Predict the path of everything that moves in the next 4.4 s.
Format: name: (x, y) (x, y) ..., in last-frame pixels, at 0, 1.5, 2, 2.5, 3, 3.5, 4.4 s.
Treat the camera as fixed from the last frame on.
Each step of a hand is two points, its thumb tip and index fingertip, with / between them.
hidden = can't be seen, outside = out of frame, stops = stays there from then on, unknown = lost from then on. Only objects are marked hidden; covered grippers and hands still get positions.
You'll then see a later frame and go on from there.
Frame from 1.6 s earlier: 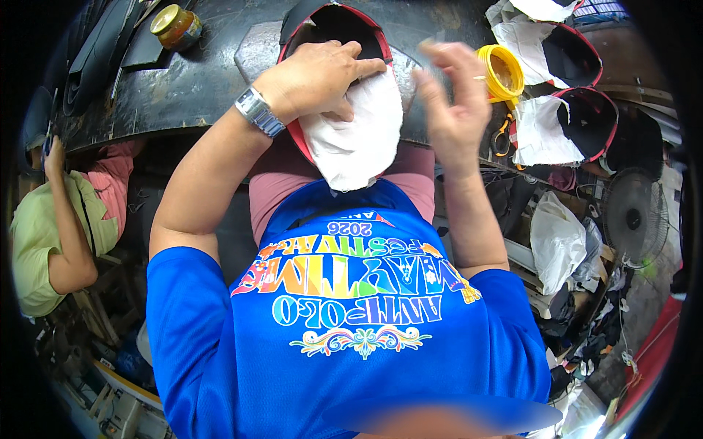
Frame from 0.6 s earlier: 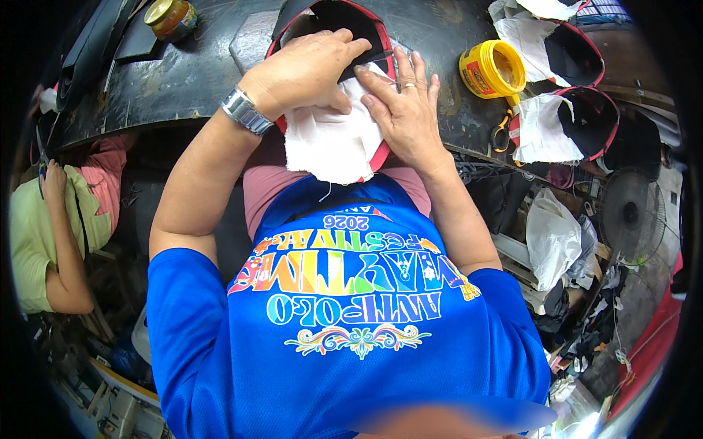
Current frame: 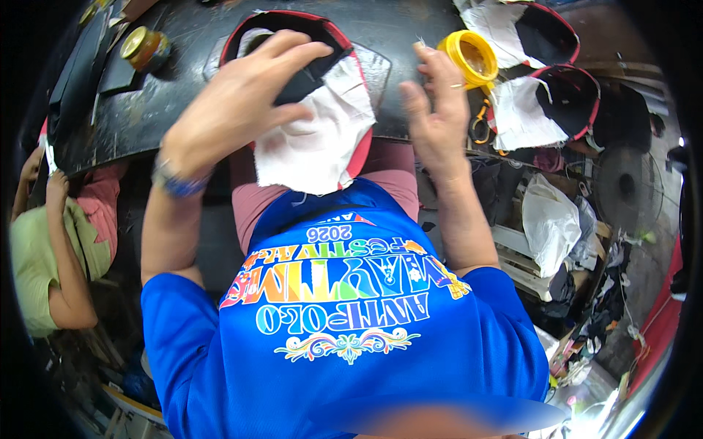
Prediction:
black and red shoe upper with white lining: (305, 97) (309, 67) (303, 77) (302, 83) (303, 83) (299, 75) (297, 80)
left hand: (296, 116)/(323, 45) (279, 77)/(286, 63) (283, 119)/(291, 109) (285, 101)/(285, 69) (294, 92)/(286, 60) (276, 97)/(283, 65) (289, 111)/(290, 100)
right hand: (396, 90)/(416, 54) (324, 80)/(318, 40) (323, 87)/(312, 36) (329, 106)/(316, 48) (334, 104)/(313, 59) (315, 142)/(280, 106) (326, 100)/(312, 59)

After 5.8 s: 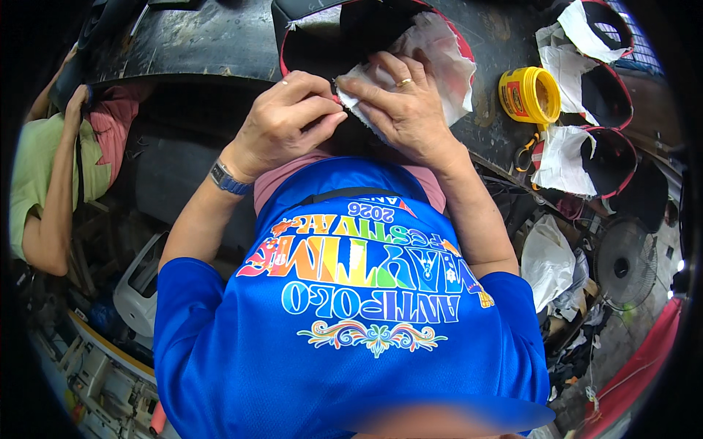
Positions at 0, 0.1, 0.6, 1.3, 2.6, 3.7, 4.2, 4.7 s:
black and red shoe upper with white lining: (376, 55) (376, 55) (373, 55) (371, 56) (372, 45) (616, 83) (593, 89) (593, 89)
left hand: (337, 113)/(336, 105) (333, 112)/(334, 103) (330, 82)/(335, 65) (331, 78)/(325, 73) (320, 72)/(328, 47) (334, 99)/(339, 84) (319, 89)/(320, 76) outside
right hand: (363, 105)/(345, 85) (363, 106)/(343, 86) (377, 129)/(355, 112) (363, 103)/(371, 74) (350, 108)/(357, 72) (627, 117)/(665, 141) (615, 93)/(657, 113) (515, 79)/(519, 90)

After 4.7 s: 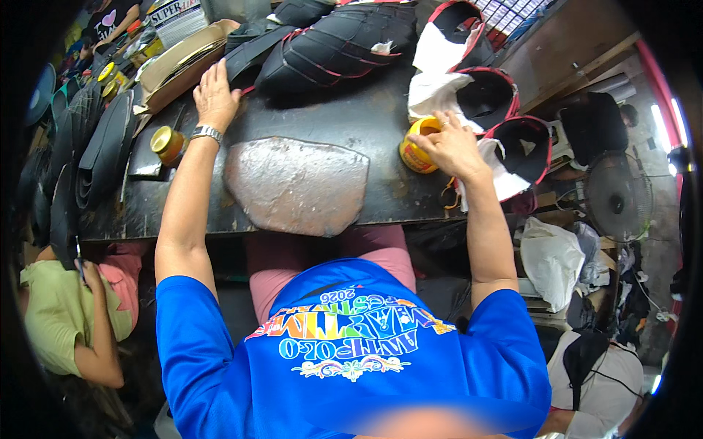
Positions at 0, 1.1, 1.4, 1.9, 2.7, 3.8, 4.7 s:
yellow glue tub: (420, 148) (420, 148) (420, 148) (420, 148) (420, 148) (420, 148) (358, 122)
black shoe upper with red trim: (255, 55) (264, 44) (255, 85) (243, 108) stops
left hand: (235, 89)/(223, 57) (246, 30)/(254, 21) (248, 108)/(251, 98) (291, 32)/(297, 10) (293, 44)/(293, 20) (400, 173)/(403, 109) (358, 140)/(341, 76)
right hand: (410, 140)/(425, 143) (352, 137)/(348, 90) (330, 151)/(330, 97) (353, 185)/(354, 133) (361, 203)/(363, 152) (425, 230)/(426, 215) (416, 162)/(431, 143)

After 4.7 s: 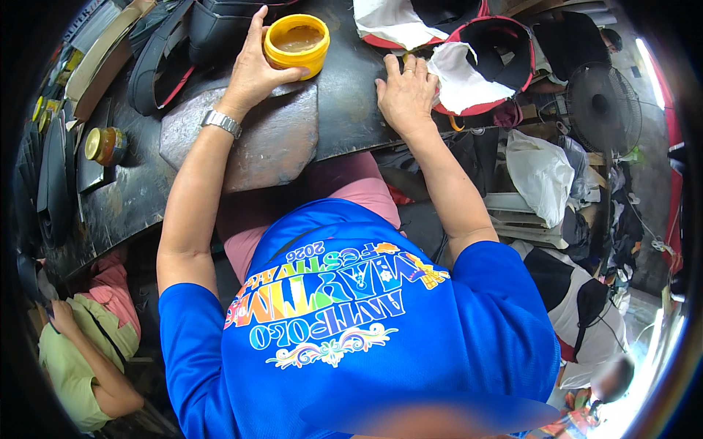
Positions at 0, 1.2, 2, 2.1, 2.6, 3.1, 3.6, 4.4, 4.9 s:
yellow glue tub: (297, 48) (285, 47) (279, 51) (279, 49) (287, 54) (289, 50) (293, 50) (291, 49) (283, 41)
yellow tub lid: hidden (371, 68) (282, 35) (282, 35) (285, 32) (287, 32) (291, 32) (291, 27) (281, 23)
left hand: (303, 69)/(269, 6) (293, 72)/(266, 9) (302, 74)/(278, 23) (300, 72)/(277, 22) (302, 68)/(276, 23) (302, 66)/(276, 23) (303, 68)/(274, 24) (133, 382)/(441, 411) (256, 156)/(246, 124)
right hand: (377, 81)/(390, 58) (360, 88)/(371, 40) (258, 63)/(267, 12) (258, 57)/(267, 9) (271, 42)/(275, 18) (293, 63)/(291, 39) (301, 64)/(314, 24) (310, 81)/(335, 20) (282, 51)/outside

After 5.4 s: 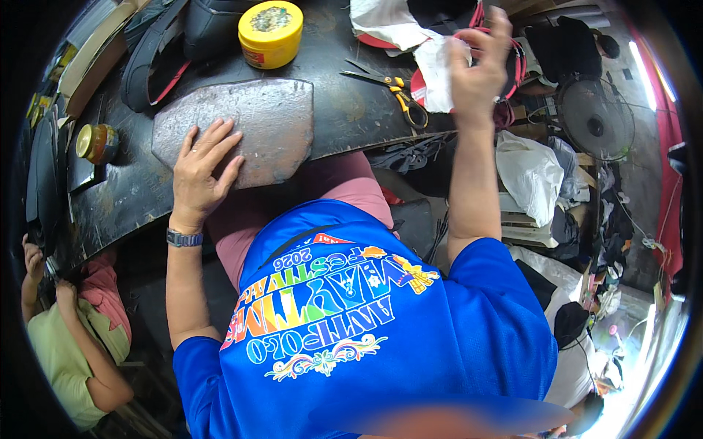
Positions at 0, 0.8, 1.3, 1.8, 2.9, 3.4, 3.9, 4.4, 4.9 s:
left hand: (237, 157)/(237, 133) (198, 122)/(192, 105) (202, 107)/(189, 81) (210, 113)/(198, 81) (304, 189)/(315, 165) (359, 215)/(372, 199) (353, 153)/(354, 144) (358, 136)/(395, 109) (352, 141)/(389, 111)
right hand: (440, 44)/(487, 14) (491, 52)/(522, 36) (316, 122)/(316, 81) (343, 159)/(347, 148) (416, 152)/(419, 148) (396, 168)/(397, 165) (353, 167)/(356, 159) (334, 145)/(350, 143) (300, 112)/(315, 107)

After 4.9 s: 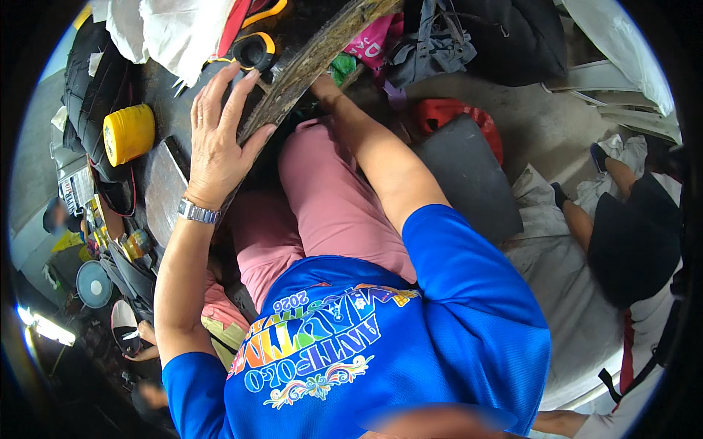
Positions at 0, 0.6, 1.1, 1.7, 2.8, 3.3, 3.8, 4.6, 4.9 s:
pink printed bag: (373, 40) (373, 40) (373, 40) (373, 40) hidden (372, 32) (370, 34) (366, 39) (363, 65)
left hand: (265, 127)/(253, 72) (261, 125)/(246, 71) (256, 129)/(236, 73) (253, 130)/(235, 74) (254, 138)/(237, 85) (250, 145)/(230, 90) (243, 144)/(225, 89) (259, 119)/(248, 64) (267, 113)/(260, 60)
right hand: (291, 82)/(312, 62) (322, 83)/(331, 72) (289, 84)/(309, 54) (263, 86)/(268, 72) (334, 44)/(350, 18) (354, 14)/(364, 7) (365, 10)/(367, 7) (351, 53)/(390, 24) (368, 97)/(391, 58)

